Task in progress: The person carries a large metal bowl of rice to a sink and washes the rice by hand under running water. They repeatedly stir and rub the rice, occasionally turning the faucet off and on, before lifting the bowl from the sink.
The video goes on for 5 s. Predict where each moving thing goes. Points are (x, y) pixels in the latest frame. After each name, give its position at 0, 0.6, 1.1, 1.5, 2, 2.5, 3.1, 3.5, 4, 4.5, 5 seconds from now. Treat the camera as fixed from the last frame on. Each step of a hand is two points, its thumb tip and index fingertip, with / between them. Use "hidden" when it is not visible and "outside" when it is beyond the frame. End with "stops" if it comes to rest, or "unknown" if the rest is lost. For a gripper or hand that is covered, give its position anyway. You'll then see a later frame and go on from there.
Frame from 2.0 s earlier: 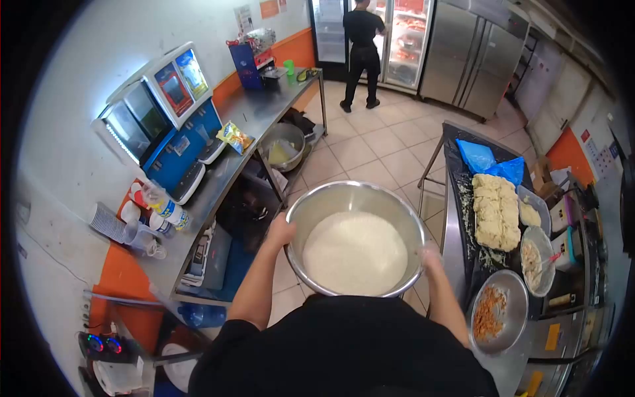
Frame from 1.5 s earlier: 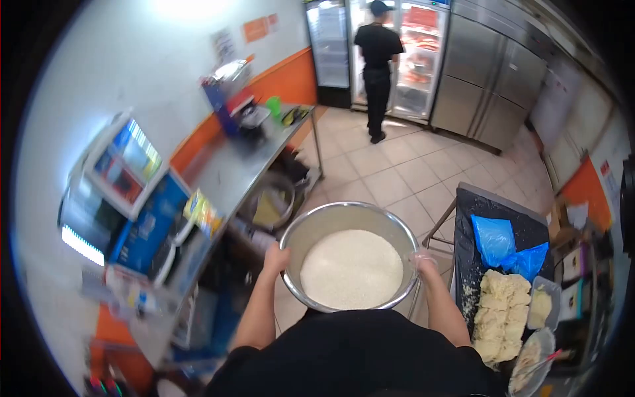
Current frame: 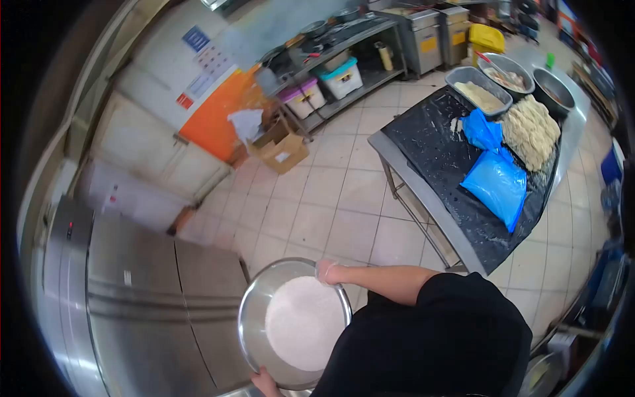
large metal colander bowl of rice: (296, 324) (242, 240) (212, 187) (193, 181) (173, 192) (159, 200) (150, 217) (139, 236) (133, 264) (132, 280) (125, 289)
left hand: (261, 369)/(257, 368) (215, 273)/(214, 276) (191, 197)/(192, 198) (174, 199)/(174, 200) (158, 208)/(159, 212) (153, 218)/(154, 222) (144, 232)/(146, 236) (136, 249)/(138, 252) (131, 272)/(133, 275) (128, 290)/(129, 293) (123, 298)/(125, 299)
right hand: (319, 278)/(322, 277) (263, 207)/(264, 205) (234, 176)/(235, 175) (212, 161)/(215, 160) (187, 170)/(189, 169) (163, 182)/(164, 182) (153, 202)/(154, 202) (140, 224)/(141, 224) (134, 257)/(135, 257) (134, 269)/(135, 270) (124, 281)/(125, 281)

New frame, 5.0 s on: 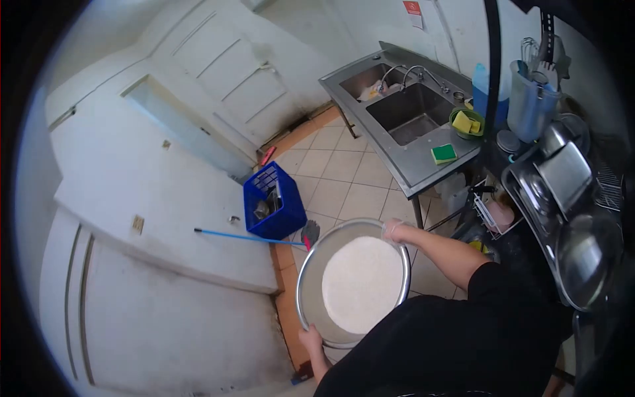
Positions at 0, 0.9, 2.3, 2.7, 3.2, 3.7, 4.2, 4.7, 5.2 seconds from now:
large metal colander bowl of rice: (354, 283) (371, 131) (408, 115) (412, 115) stops
chrome gooseneck faucet: (415, 67) (415, 67) (415, 67) (415, 67) (415, 67) (415, 67) (428, 65) (421, 72) (421, 72)
left hand: (311, 323)/(309, 326) (332, 110)/(329, 110) (434, 101)/(438, 101) (427, 91)/(428, 90) (425, 92)/(424, 90) (417, 88)/(419, 87) (417, 80)/(418, 80) (392, 95)/(397, 97) (314, 128)/(314, 131)
right hand: (386, 237)/(388, 236) (403, 127)/(408, 131) (386, 124)/(391, 133) (397, 132)/(398, 141) (403, 138)/(403, 145) (405, 135)/(404, 147) (406, 138)/(405, 147) (406, 135)/(406, 146) (406, 130)/(406, 139)

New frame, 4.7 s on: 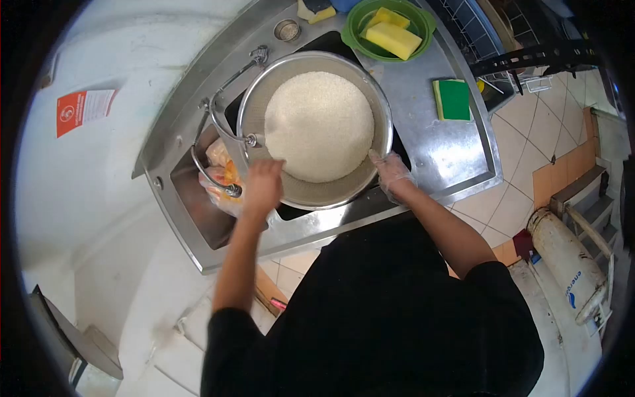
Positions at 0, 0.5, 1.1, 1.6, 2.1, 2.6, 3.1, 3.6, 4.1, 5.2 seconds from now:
large metal colander bowl of rice: (316, 130) (311, 133) (310, 132) (310, 132) (310, 132) (309, 131) (305, 149) (281, 170) (244, 196) (237, 204)
chrome gooseneck faucet: (214, 99) (214, 99) (214, 99) (214, 99) (214, 99) (214, 99) (214, 99) (214, 99) (214, 99) (197, 155)
left hand: (277, 175)/(280, 164) (305, 292)/(307, 290) (265, 278)/(266, 275) (312, 277)/(308, 275) (277, 252)/(280, 248) (279, 189)/(276, 197) (263, 203)/(262, 206) (248, 238)/(248, 238) (212, 240)/(207, 236) (211, 240)/(205, 234)
right hand: (371, 155)/(381, 156) (370, 155)/(377, 157) (339, 239)/(340, 230) (379, 191)/(381, 187) (365, 130)/(383, 119) (366, 143)/(386, 137) (371, 136)/(379, 134) (354, 169)/(365, 160) (296, 220)/(308, 207) (216, 151)/(230, 147)

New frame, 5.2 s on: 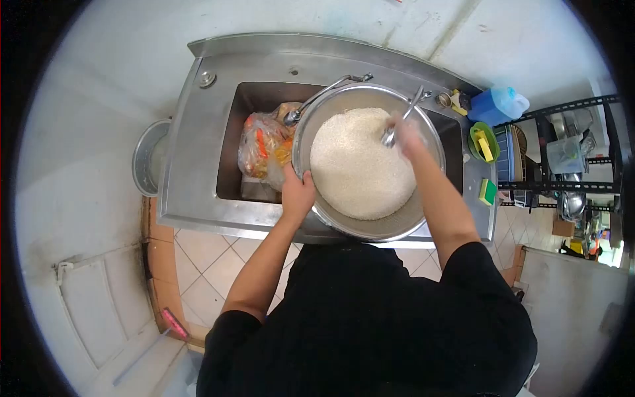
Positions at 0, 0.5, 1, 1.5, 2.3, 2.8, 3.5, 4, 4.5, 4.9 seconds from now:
chrome gooseneck faucet: (412, 104) (394, 105) stops
left hand: (308, 172)/(294, 162) (306, 169)/(295, 158) (308, 165)/(291, 149) (318, 166)/(311, 152) (342, 208)/(339, 193) (303, 220)/(295, 205) (344, 202)/(346, 191) (378, 199)/(382, 186) (370, 208)/(373, 193) (358, 212)/(360, 196)
right hand: (394, 114)/(392, 122) (439, 189)/(449, 182) (428, 200)/(433, 200) (440, 201)/(447, 195) (383, 155)/(384, 152) (373, 142)/(375, 141) (429, 183)/(408, 177) (432, 190)/(409, 188) (413, 195)/(402, 196) (410, 190)/(401, 192)

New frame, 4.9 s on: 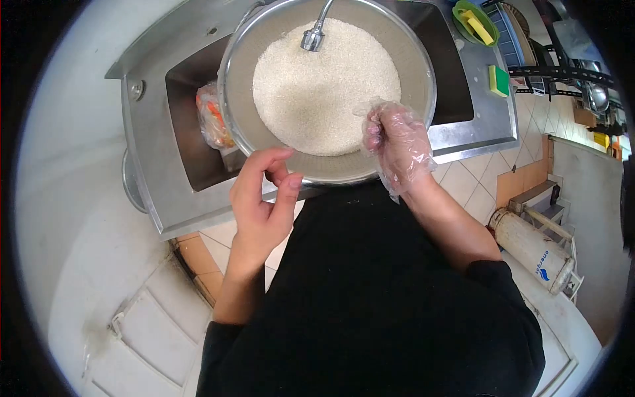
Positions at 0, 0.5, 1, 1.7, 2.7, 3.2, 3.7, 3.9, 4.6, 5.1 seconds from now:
left hand: (297, 174)/(288, 152) (284, 167)/(284, 150) (297, 165)/(298, 146) (299, 173)/(304, 152) (337, 175)/(338, 154) (524, 139)/(525, 142) (547, 134)/(543, 140) (549, 132)/(543, 137) (496, 112)/(489, 108) (475, 140)/(477, 136)
right hand: (379, 108)/(366, 114) (410, 101)/(358, 92) (406, 101)/(369, 97) (356, 119)/(349, 105) (543, 103)/(533, 104) (558, 149)/(547, 157) (548, 131)/(542, 147) (530, 111)/(523, 116) (536, 134)/(536, 129) (521, 94)/(522, 91)

